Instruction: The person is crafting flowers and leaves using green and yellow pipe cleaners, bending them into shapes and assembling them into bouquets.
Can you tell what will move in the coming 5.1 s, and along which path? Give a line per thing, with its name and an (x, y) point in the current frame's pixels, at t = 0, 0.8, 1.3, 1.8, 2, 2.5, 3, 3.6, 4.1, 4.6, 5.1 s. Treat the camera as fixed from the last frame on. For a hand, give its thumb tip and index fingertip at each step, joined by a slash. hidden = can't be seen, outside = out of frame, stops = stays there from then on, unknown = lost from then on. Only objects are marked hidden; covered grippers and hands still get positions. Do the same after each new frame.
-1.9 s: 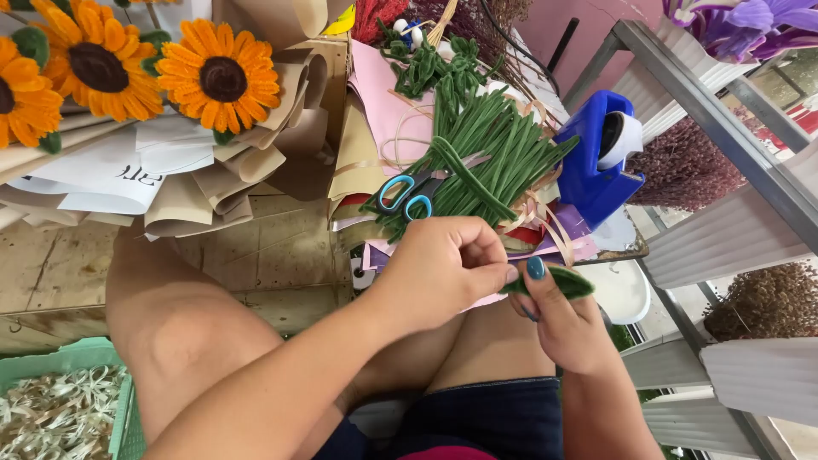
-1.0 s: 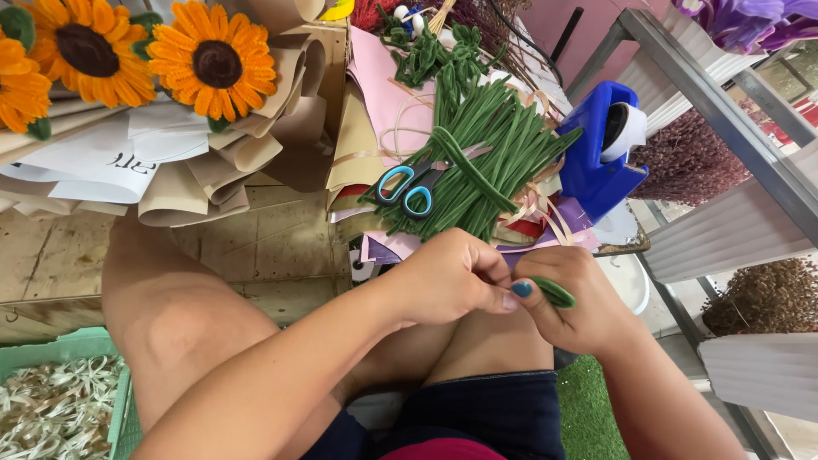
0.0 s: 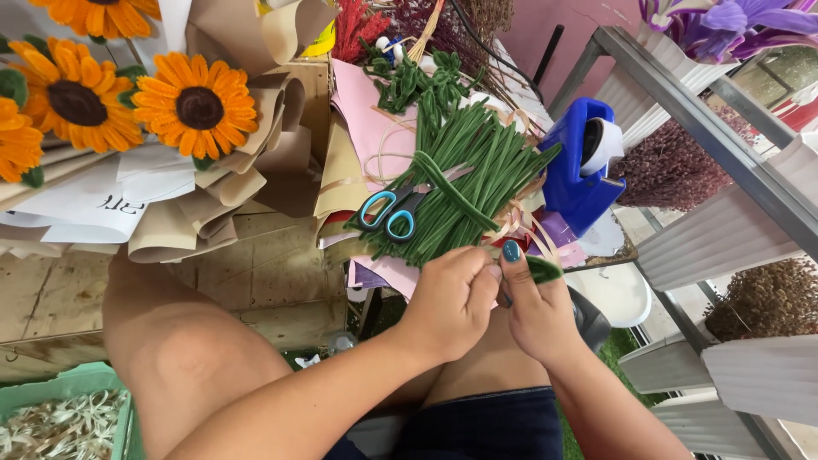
green pipe cleaner leaf: (533, 268) (501, 232) (474, 252) (472, 279) (476, 291) (491, 294) (474, 292) (480, 289) (488, 282) (467, 313) (475, 300)
left hand: (492, 265)/(485, 292) (470, 249)/(448, 288) (457, 265)/(473, 245) (440, 256)/(484, 250) (431, 272)/(464, 279) (454, 277)/(440, 298) (445, 267)/(470, 272) (468, 297)/(492, 255) (471, 275)/(469, 267) (470, 288)/(476, 274) (465, 290)/(467, 291)
right hand: (510, 247)/(510, 303) (493, 258)/(470, 247) (488, 275)/(484, 267) (476, 286)/(469, 292) (480, 296)/(468, 287) (488, 297)/(469, 282) (493, 304)/(476, 266) (498, 288)/(494, 277) (501, 285)/(490, 243) (497, 328)/(470, 293) (488, 309)/(485, 303)

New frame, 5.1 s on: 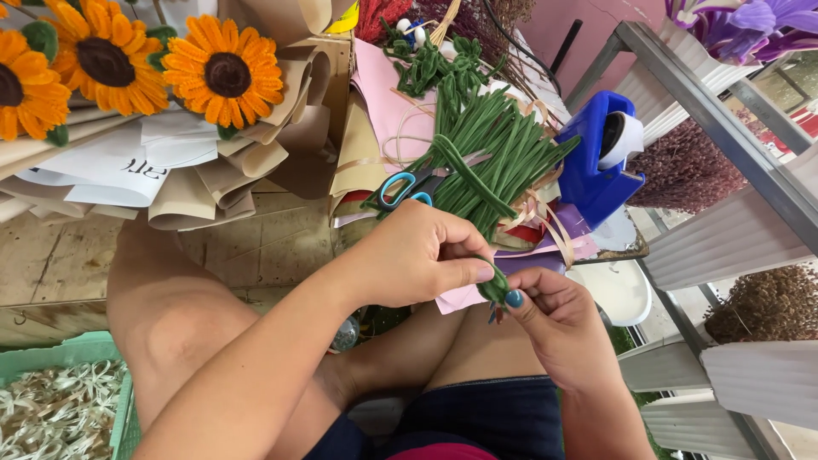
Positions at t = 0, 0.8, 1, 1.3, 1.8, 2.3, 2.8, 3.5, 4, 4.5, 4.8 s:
green pipe cleaner leaf: (495, 285) (482, 277) (482, 280) (486, 275) (485, 282) (461, 244) hidden hidden hidden hidden hidden
folded green pipe cleaner strands: (473, 178) (473, 178) (473, 178) (473, 178) (473, 178) (473, 178) (482, 187) (447, 166) (426, 175) (438, 179) (445, 187)
left hand: (489, 274)/(490, 275) (494, 255)/(481, 275) (495, 245)/(481, 271) (498, 239)/(481, 265) (500, 248)/(471, 270) (471, 229)/(476, 229) (448, 168)/(466, 177) (412, 162)/(415, 152) (391, 150)/(401, 150) (410, 194)/(413, 215) (413, 197)/(424, 194)
right hand: (506, 295)/(502, 290) (489, 295)/(482, 293) (484, 296)/(475, 299) (490, 298)/(485, 286) (487, 301)/(484, 292) (534, 326)/(527, 290) (536, 317)/(523, 298) (457, 161)/(447, 168) (422, 191)/(454, 165) (433, 198)/(475, 156) (433, 204)/(435, 192)

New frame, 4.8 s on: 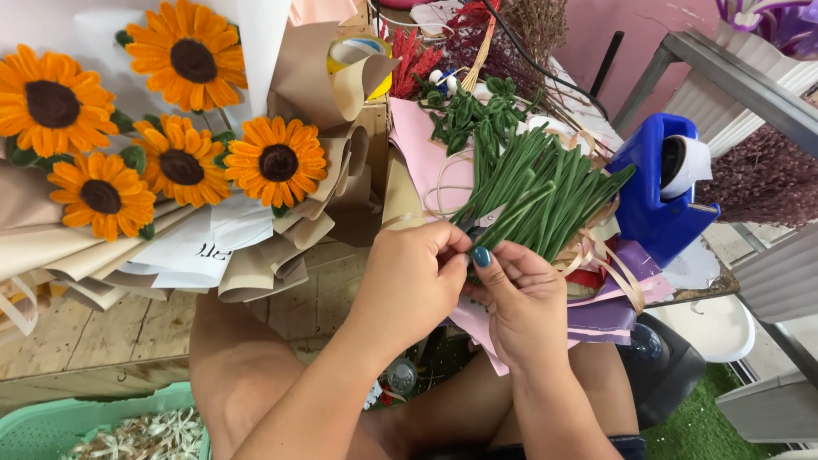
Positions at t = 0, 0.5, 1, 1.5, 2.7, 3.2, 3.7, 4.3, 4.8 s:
folded green pipe cleaner strands: (492, 235) (505, 243) (489, 243) (506, 268) (523, 291) (490, 307) (457, 267) (491, 298) (498, 308)
left hand: (459, 253)/(470, 249) (448, 233)/(454, 227) (447, 238)/(461, 237) (462, 263)/(484, 259) (464, 283)/(469, 259) (461, 249)/(456, 232) (423, 220)/(434, 241) (480, 274)/(484, 275) (490, 299)/(485, 310)
right hand: (481, 254)/(482, 240) (499, 250)/(497, 241) (479, 254)/(525, 265) (505, 295)/(496, 269) (524, 325)/(511, 289) (504, 309)/(491, 304) (470, 279)/(453, 281) (495, 290)/(491, 306) (526, 308)/(524, 329)

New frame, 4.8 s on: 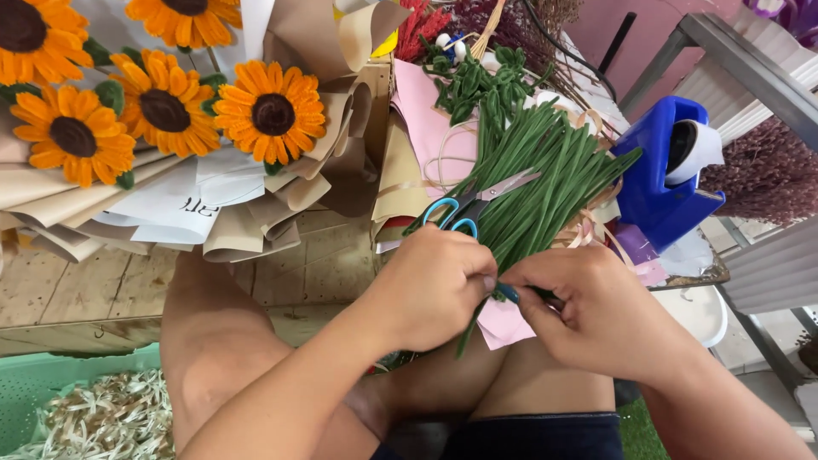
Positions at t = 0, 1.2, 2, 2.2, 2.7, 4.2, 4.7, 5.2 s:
folded green pipe cleaner strands: (498, 290) (527, 250) (523, 301) (529, 273) (530, 270) (528, 269) (522, 264) (535, 254)
left hand: (489, 280)/(483, 291) (520, 243)/(525, 229) (533, 255)/(533, 266) (534, 239)/(541, 206) (501, 260)/(530, 216) (504, 266)/(467, 286) (491, 274)/(455, 296) (545, 275)/(547, 281)
right hand: (527, 292)/(523, 313) (531, 267)/(523, 258) (605, 271)/(527, 266) (546, 263)/(545, 245) (544, 244)/(551, 271) (527, 241)/(536, 262) (518, 249)/(530, 267) (561, 223)/(547, 253)

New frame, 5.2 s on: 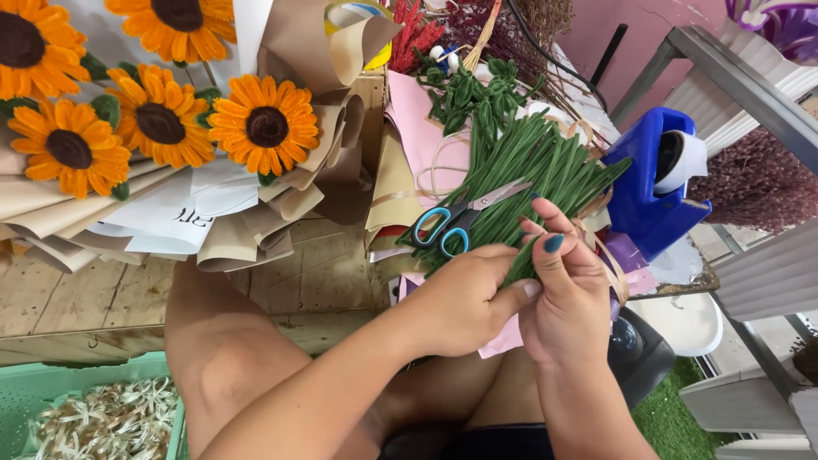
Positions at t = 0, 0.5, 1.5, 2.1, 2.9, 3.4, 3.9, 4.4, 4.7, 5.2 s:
folded green pipe cleaner strands: (523, 262) (524, 279) (588, 293) (569, 307) (592, 288) (583, 290) (592, 291) (615, 301) (587, 303) (612, 315)
left hand: (533, 283)/(535, 289) (523, 310)/(517, 342) (548, 319)/(548, 271) (520, 309)/(527, 316) (523, 286)/(547, 269) (517, 283)/(518, 285) (514, 280)/(521, 281) (545, 306)/(537, 312) (531, 293)/(510, 319) (557, 296)/(536, 327)
right hand: (547, 231)/(535, 261) (527, 281)/(522, 301) (562, 278)/(564, 314) (556, 280)/(529, 318) (574, 254)/(529, 282) (549, 263)/(537, 322) (566, 262)/(551, 324) (611, 281)/(588, 322) (547, 281)/(564, 324) (603, 288)/(565, 290)

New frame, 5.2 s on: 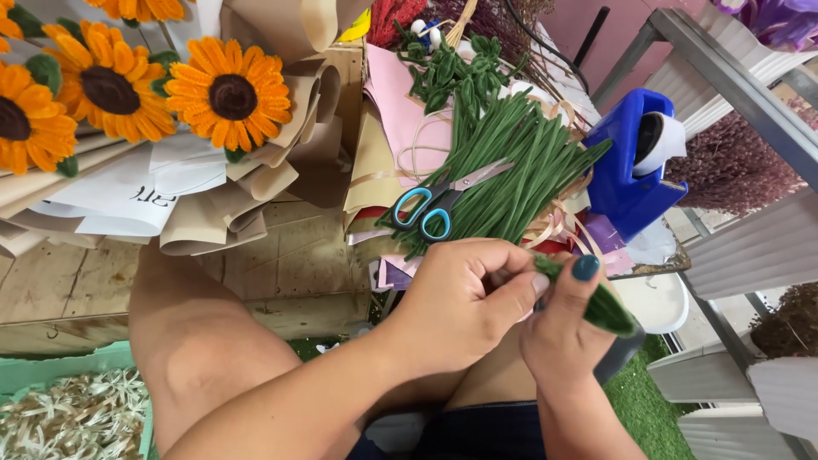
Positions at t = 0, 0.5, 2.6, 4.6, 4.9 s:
folded green pipe cleaner strands: (593, 296) (588, 273) (583, 373) (464, 82) (464, 82)
left hand: (540, 279)/(519, 310) (524, 271)/(537, 271) (548, 380)/(538, 378) (471, 115)/(454, 82) (517, 211)/(480, 208)
right hand: (584, 270)/(546, 274) (553, 248)/(556, 294) (553, 368)/(563, 369) unknown

